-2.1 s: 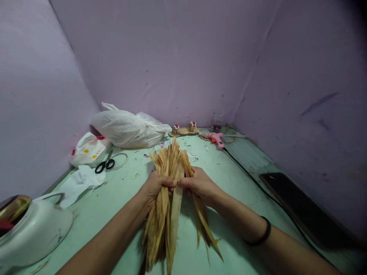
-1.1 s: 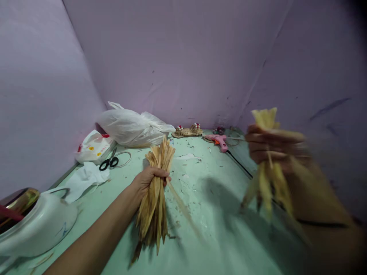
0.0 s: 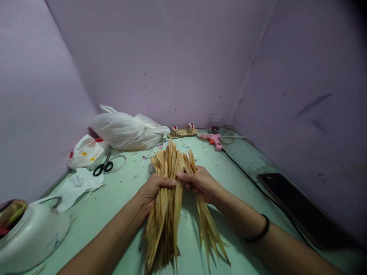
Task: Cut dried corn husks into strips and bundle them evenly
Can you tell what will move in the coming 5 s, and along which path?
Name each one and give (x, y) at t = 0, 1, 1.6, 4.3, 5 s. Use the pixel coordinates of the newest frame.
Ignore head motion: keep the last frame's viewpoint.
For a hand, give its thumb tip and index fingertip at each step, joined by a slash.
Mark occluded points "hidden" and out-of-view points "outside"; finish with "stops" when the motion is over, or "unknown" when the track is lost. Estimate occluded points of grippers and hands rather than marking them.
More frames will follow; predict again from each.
large bundle of dried corn husks: (165, 202) (158, 200) (162, 195) (152, 199) (157, 198)
smaller bundle of corn husk strips: (202, 205) (202, 199) (198, 196) (242, 175) (197, 201)
left hand: (176, 184)/(181, 175) (170, 180)/(167, 178) (176, 185)/(180, 176) (164, 177)/(163, 174) (169, 179)/(173, 177)
right hand: (176, 175)/(183, 177) (181, 168)/(188, 174) (175, 177)/(183, 178) (207, 147)/(211, 150) (182, 173)/(183, 169)

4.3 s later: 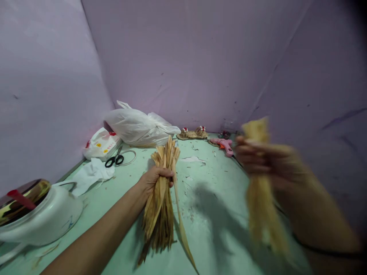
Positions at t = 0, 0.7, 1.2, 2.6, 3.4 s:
large bundle of dried corn husks: (161, 196) (166, 195) hidden (172, 198) (170, 197)
smaller bundle of corn husk strips: (260, 183) (206, 204) (212, 203) stops
left hand: (174, 175)/(173, 173) (179, 178)/(183, 177) unknown
right hand: (222, 151)/(227, 154) (192, 174)/(193, 170) (191, 174)/(196, 173) (188, 178)/(192, 177) (193, 174)/(196, 172)

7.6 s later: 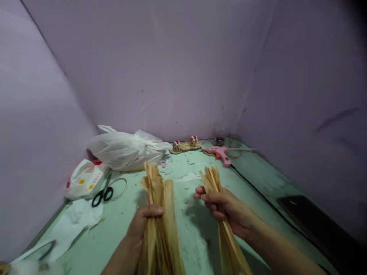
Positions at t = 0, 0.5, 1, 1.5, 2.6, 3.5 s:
large bundle of dried corn husks: hidden (170, 231) (173, 244) (175, 258) (165, 248) (175, 271)
smaller bundle of corn husk strips: (222, 222) (211, 231) (212, 243) (218, 272) (315, 234) (220, 268)
right hand: (202, 202)/(198, 195) (189, 218)/(187, 213) (188, 220)/(191, 222) (191, 229)/(192, 227) (268, 180)/(266, 178) (185, 231)/(192, 218)

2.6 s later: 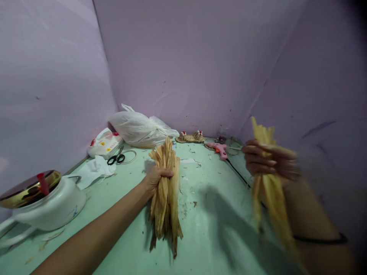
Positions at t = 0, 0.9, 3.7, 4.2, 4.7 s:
large bundle of dried corn husks: (165, 192) (171, 200) (169, 204) (162, 201) (133, 175)
smaller bundle of corn husk strips: (271, 182) (202, 206) (198, 211) (199, 209) (253, 186)
left hand: (173, 175)/(175, 165) (182, 185)/(187, 175) (180, 187)/(183, 177) (176, 184)/(177, 179) (146, 161)/(145, 156)
right hand: (250, 149)/(249, 149) (182, 182)/(188, 177) (180, 188)/(185, 185) (191, 184)/(196, 181) (239, 158)/(234, 149)

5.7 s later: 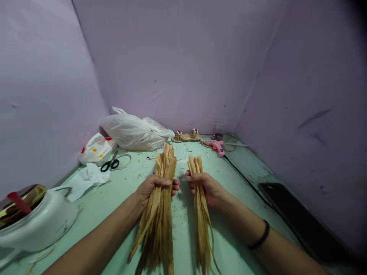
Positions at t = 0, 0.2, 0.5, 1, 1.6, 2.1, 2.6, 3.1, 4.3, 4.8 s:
large bundle of dried corn husks: (159, 205) (165, 206) (166, 207) (167, 207) (167, 206) (165, 204) (160, 202) (158, 200) (166, 205) (166, 206)
smaller bundle of corn husk strips: (200, 208) (200, 212) (200, 212) (199, 214) (198, 213) (195, 213) (202, 209) (207, 204) (195, 214) (195, 215)
left hand: (172, 185)/(177, 183) (178, 187)/(182, 181) (179, 188)/(184, 180) (181, 188)/(187, 179) (176, 186)/(179, 182) (178, 185)/(180, 179) (169, 182)/(176, 174) (165, 180)/(169, 175) (181, 189)/(183, 173) (178, 190)/(179, 175)
right hand: (188, 181)/(186, 176) (180, 181)/(183, 179) (182, 182)/(183, 182) (182, 185)/(184, 181) (181, 182)/(185, 180) (174, 186)/(178, 184) (187, 179)/(187, 177) (195, 172)/(196, 173) (178, 188)/(177, 179) (177, 190)/(176, 181)

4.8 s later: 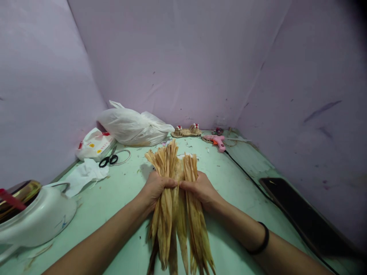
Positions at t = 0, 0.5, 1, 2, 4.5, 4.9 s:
large bundle of dried corn husks: (166, 202) (162, 200) (153, 194) (160, 199) hidden (160, 198)
smaller bundle of corn husk strips: (196, 210) (198, 206) (242, 182) (199, 213) hidden (197, 209)
left hand: (178, 185)/(179, 171) (176, 182)/(180, 173) (163, 174)/(166, 166) (173, 183)/(179, 174) unknown
right hand: (177, 185)/(176, 176) (185, 182)/(185, 177) (226, 149)/(223, 142) (180, 180)/(179, 176) unknown

